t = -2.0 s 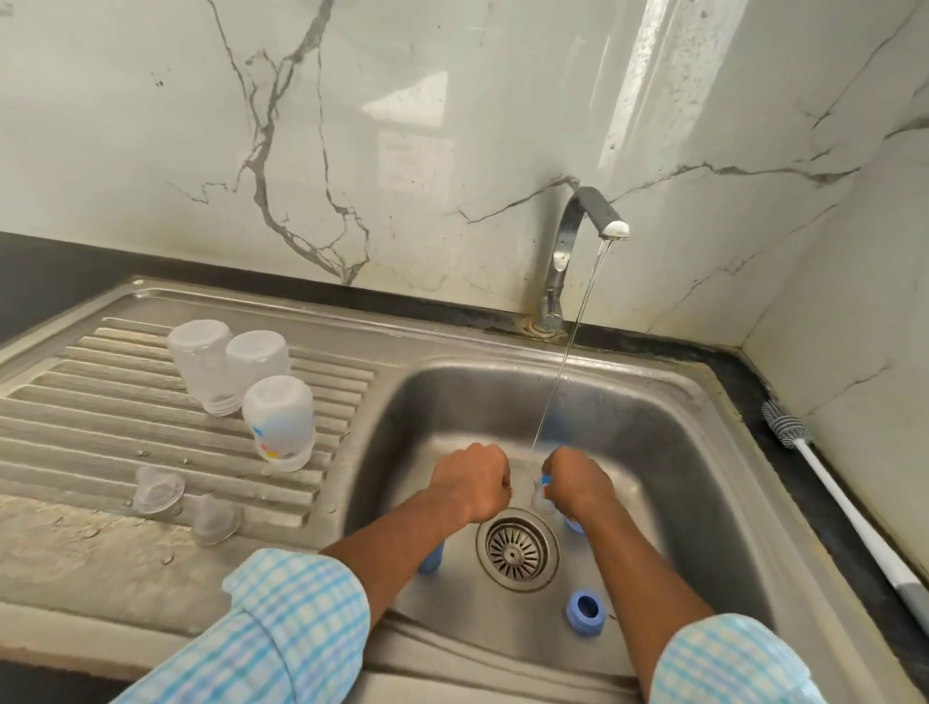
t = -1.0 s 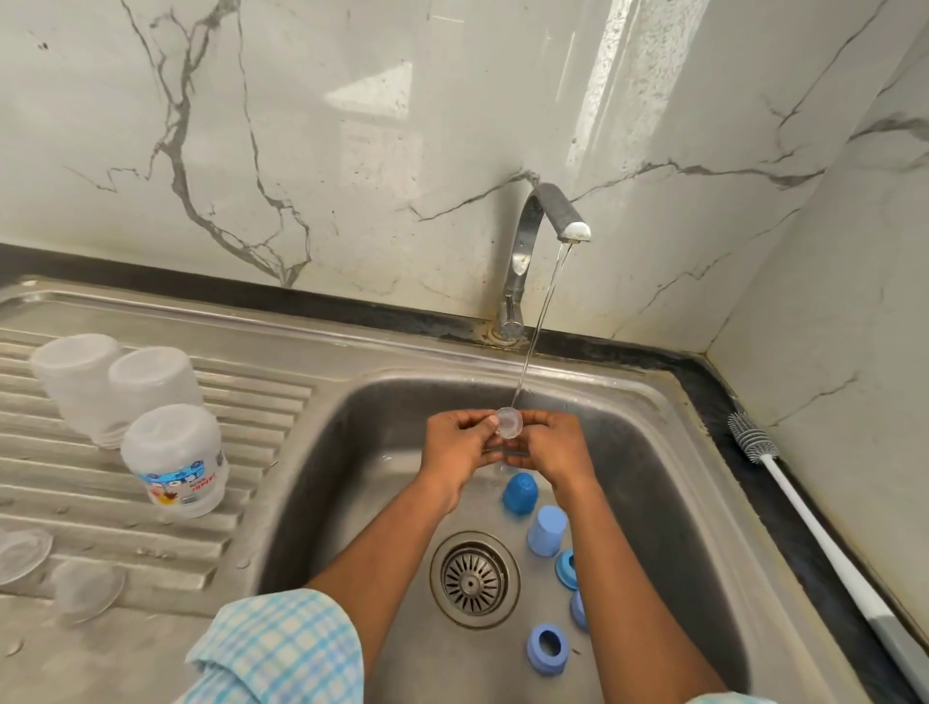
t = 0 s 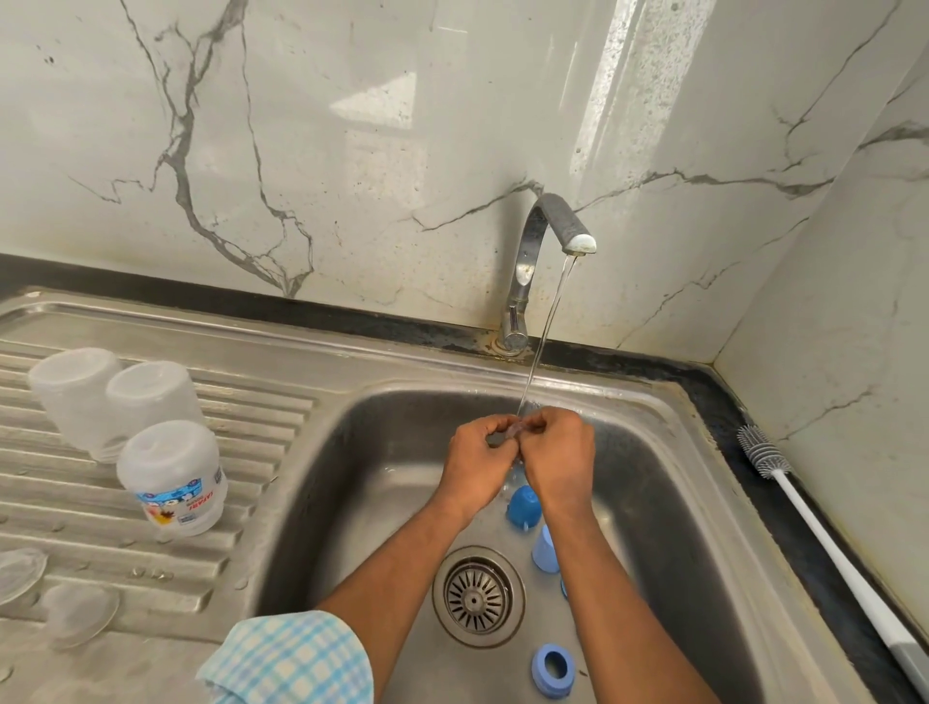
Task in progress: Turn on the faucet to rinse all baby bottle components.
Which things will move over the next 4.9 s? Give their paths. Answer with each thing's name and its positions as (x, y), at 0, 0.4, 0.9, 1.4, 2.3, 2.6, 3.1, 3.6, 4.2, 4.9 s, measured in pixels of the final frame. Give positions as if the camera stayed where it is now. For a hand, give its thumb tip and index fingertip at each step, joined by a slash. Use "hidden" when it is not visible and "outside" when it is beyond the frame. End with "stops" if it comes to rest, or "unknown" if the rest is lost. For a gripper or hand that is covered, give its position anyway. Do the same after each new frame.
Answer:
clear bottle nipple: (514, 430) (508, 430) (502, 428) (513, 425) (573, 389) (601, 424) (566, 457) (557, 492) (380, 520) (126, 614)
left hand: (518, 434)/(530, 426) (502, 434)/(508, 422) (497, 429)/(493, 422) (502, 418)/(511, 416) (483, 447)/(490, 421) (463, 466)/(473, 426) (474, 492)/(478, 456) (465, 510)/(463, 485) (383, 527)/(386, 517) (95, 677)/(86, 620)
right hand: (527, 432)/(516, 432) (524, 427)/(518, 409) (526, 427)/(519, 395) (513, 432)/(515, 417) (560, 379)/(578, 367) (584, 419)/(590, 417) (551, 455)/(553, 463) (540, 485)/(549, 512) (385, 520)/(375, 526) (130, 617)/(154, 563)

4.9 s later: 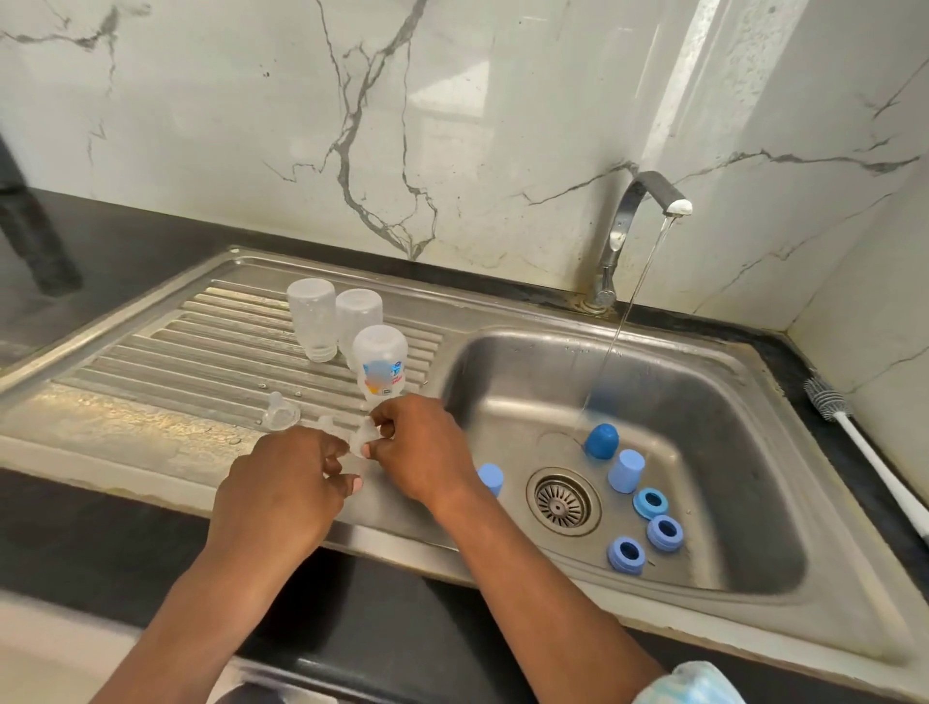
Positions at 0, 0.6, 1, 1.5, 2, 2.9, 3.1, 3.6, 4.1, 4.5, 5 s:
periwinkle blue bottle ring: (626, 554) (626, 554) (626, 554) (597, 462) (598, 375) (598, 379) (599, 368) (602, 362) (596, 368) (592, 366) (602, 379)
left hand: (354, 467)/(341, 439) (457, 472)/(448, 448) (564, 457)/(556, 435) (584, 436)/(577, 423) (595, 386)/(595, 355) (587, 386)/(610, 356) (596, 382)/(601, 345) (600, 378)/(608, 362) (596, 375)/(605, 366) (603, 379)/(580, 354) (615, 390)/(588, 321)
right hand: (364, 442)/(369, 416) (474, 435)/(477, 413) (615, 536)/(625, 519) (593, 467)/(598, 456) (606, 378)/(596, 363) (606, 369)/(605, 369) (619, 364)/(608, 359) (587, 357)/(588, 345) (604, 348)/(596, 349) (606, 355)/(601, 350) (606, 360)/(607, 356)

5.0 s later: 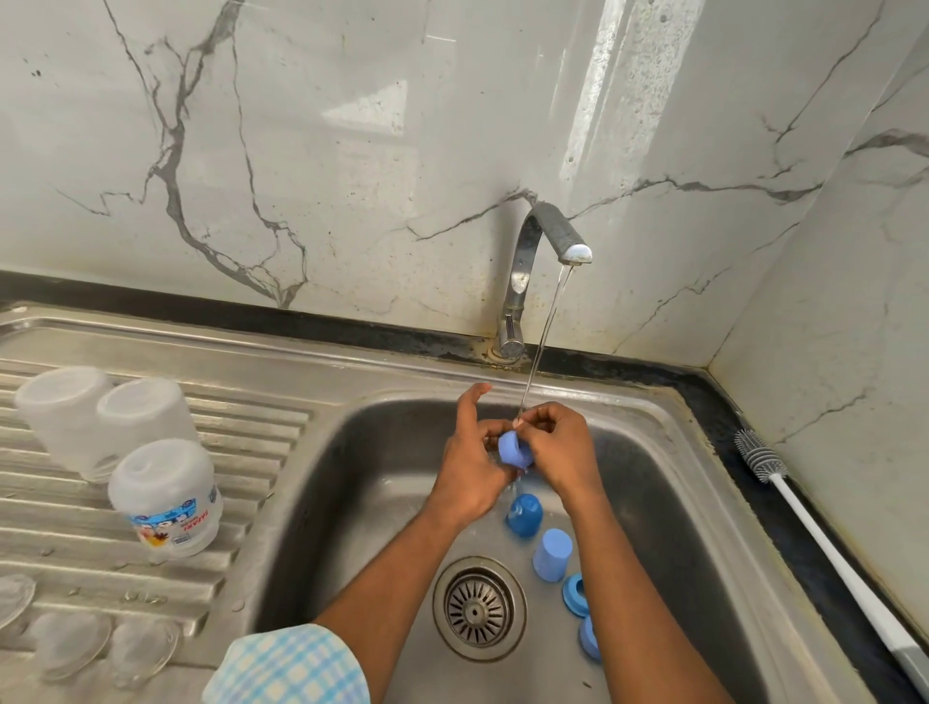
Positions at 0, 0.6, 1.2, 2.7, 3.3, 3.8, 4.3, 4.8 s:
periwinkle blue bottle ring: (515, 449) (513, 444) (508, 432) (559, 465) (526, 512) (506, 537) (351, 556) (167, 700)
left hand: (529, 468)/(491, 383) (518, 470)/(484, 387) (516, 452)/(479, 385) (478, 498)/(477, 456) (457, 531)/(461, 478) (448, 529)/(453, 477) (346, 601)/(359, 555) outside/(132, 649)
right hand: (517, 427)/(517, 422) (514, 424)/(513, 426) (511, 410)/(510, 431) (526, 484)/(544, 484) (502, 513)/(525, 507) (478, 537)/(508, 520) (357, 596)/(338, 581) outside/(171, 680)

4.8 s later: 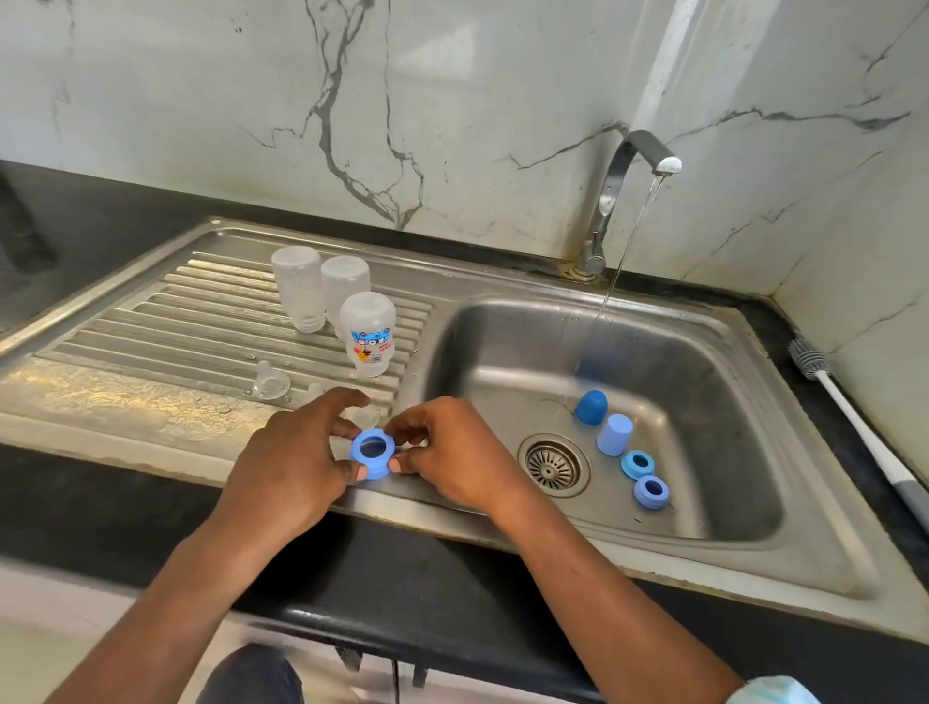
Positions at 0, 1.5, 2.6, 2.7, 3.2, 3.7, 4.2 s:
periwinkle blue bottle ring: (652, 492) (599, 394) (591, 341) (589, 342) (594, 332) (590, 318) (594, 327)
left hand: (365, 472)/(369, 403) (575, 388)/(567, 366) (578, 352)/(595, 323) (574, 351)/(592, 322) (585, 346)/(592, 313) (581, 315)/(581, 312) (588, 324)/(592, 311)
right hand: (394, 462)/(384, 430) (601, 391)/(605, 406) (594, 343)/(590, 350) (586, 346)/(587, 352) (604, 329)/(595, 324) (593, 316)/(594, 315) (586, 319)/(601, 312)

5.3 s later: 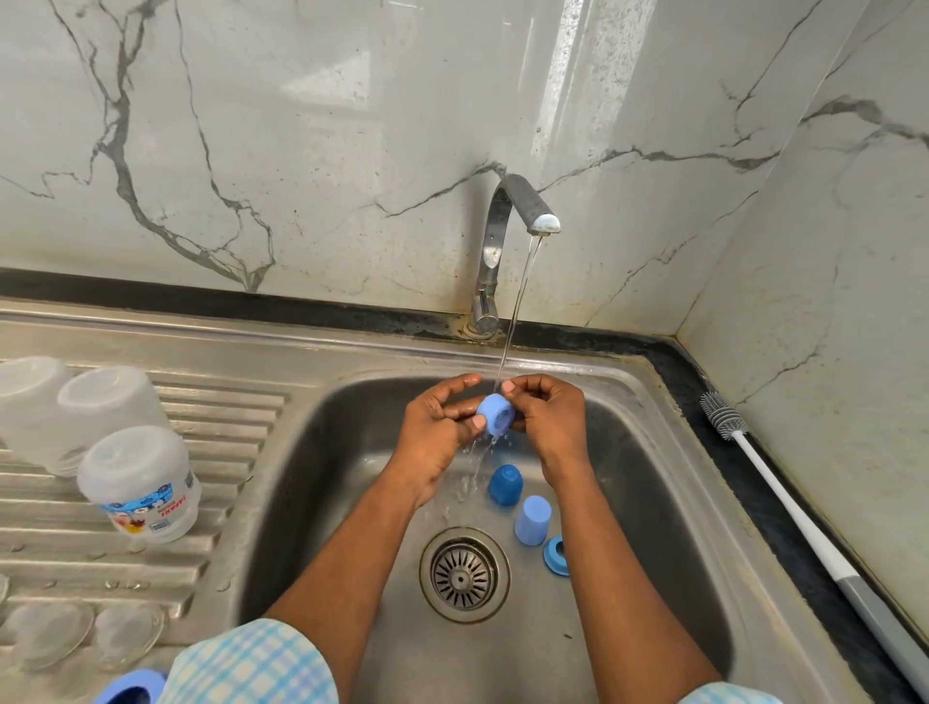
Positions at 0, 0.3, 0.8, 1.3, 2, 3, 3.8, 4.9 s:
periwinkle blue bottle ring: (495, 414) (488, 402) (472, 399) (497, 414) (482, 412) (510, 395) (496, 477) (524, 447)
left hand: (483, 423)/(482, 380) (472, 410)/(479, 388) (452, 397)/(464, 388) (480, 408)/(495, 390) (464, 396)/(475, 395) (461, 447)/(467, 430) (412, 455)/(409, 414) (423, 470)/(426, 430)
right hand: (510, 387)/(507, 386) (505, 397)/(492, 379) (475, 412)/(479, 391) (498, 387)/(495, 395) (487, 396)/(475, 398) (497, 408)/(502, 375) (477, 463)/(494, 462) (503, 437)/(531, 444)

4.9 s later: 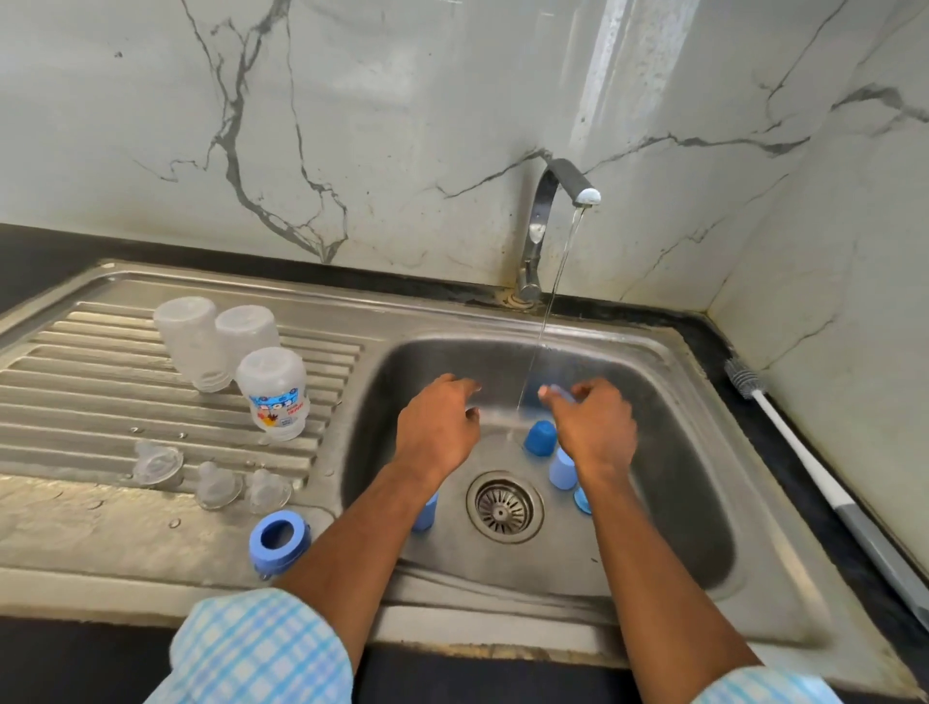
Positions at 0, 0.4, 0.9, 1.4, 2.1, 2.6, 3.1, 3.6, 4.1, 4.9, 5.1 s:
periwinkle blue bottle ring: (560, 395) (446, 411) (320, 461) (313, 466) (302, 472) stops
turquoise bottle ring: (584, 499) (584, 499) (584, 499) (584, 499) (588, 509) (532, 399) (527, 363) (529, 369) (526, 364) (536, 346) (529, 349)
left hand: (476, 405)/(478, 375) (420, 411)/(429, 397) (297, 398)/(306, 379) (371, 406)/(380, 385) (509, 428)/(513, 426) (527, 422)/(513, 394) (529, 375)/(530, 345) (532, 381)/(531, 349) (530, 375)/(528, 342) (522, 347)/(530, 340) (512, 349)/(524, 340)
right hand: (544, 382)/(567, 391) (433, 440)/(454, 391) (311, 483)/(315, 415) (375, 469)/(385, 413) (564, 510)/(593, 486) (532, 405)/(532, 414) (531, 361)/(524, 349) (522, 369)/(525, 364) (533, 359)/(526, 362) (522, 365)/(533, 333) (524, 363)/(532, 333)

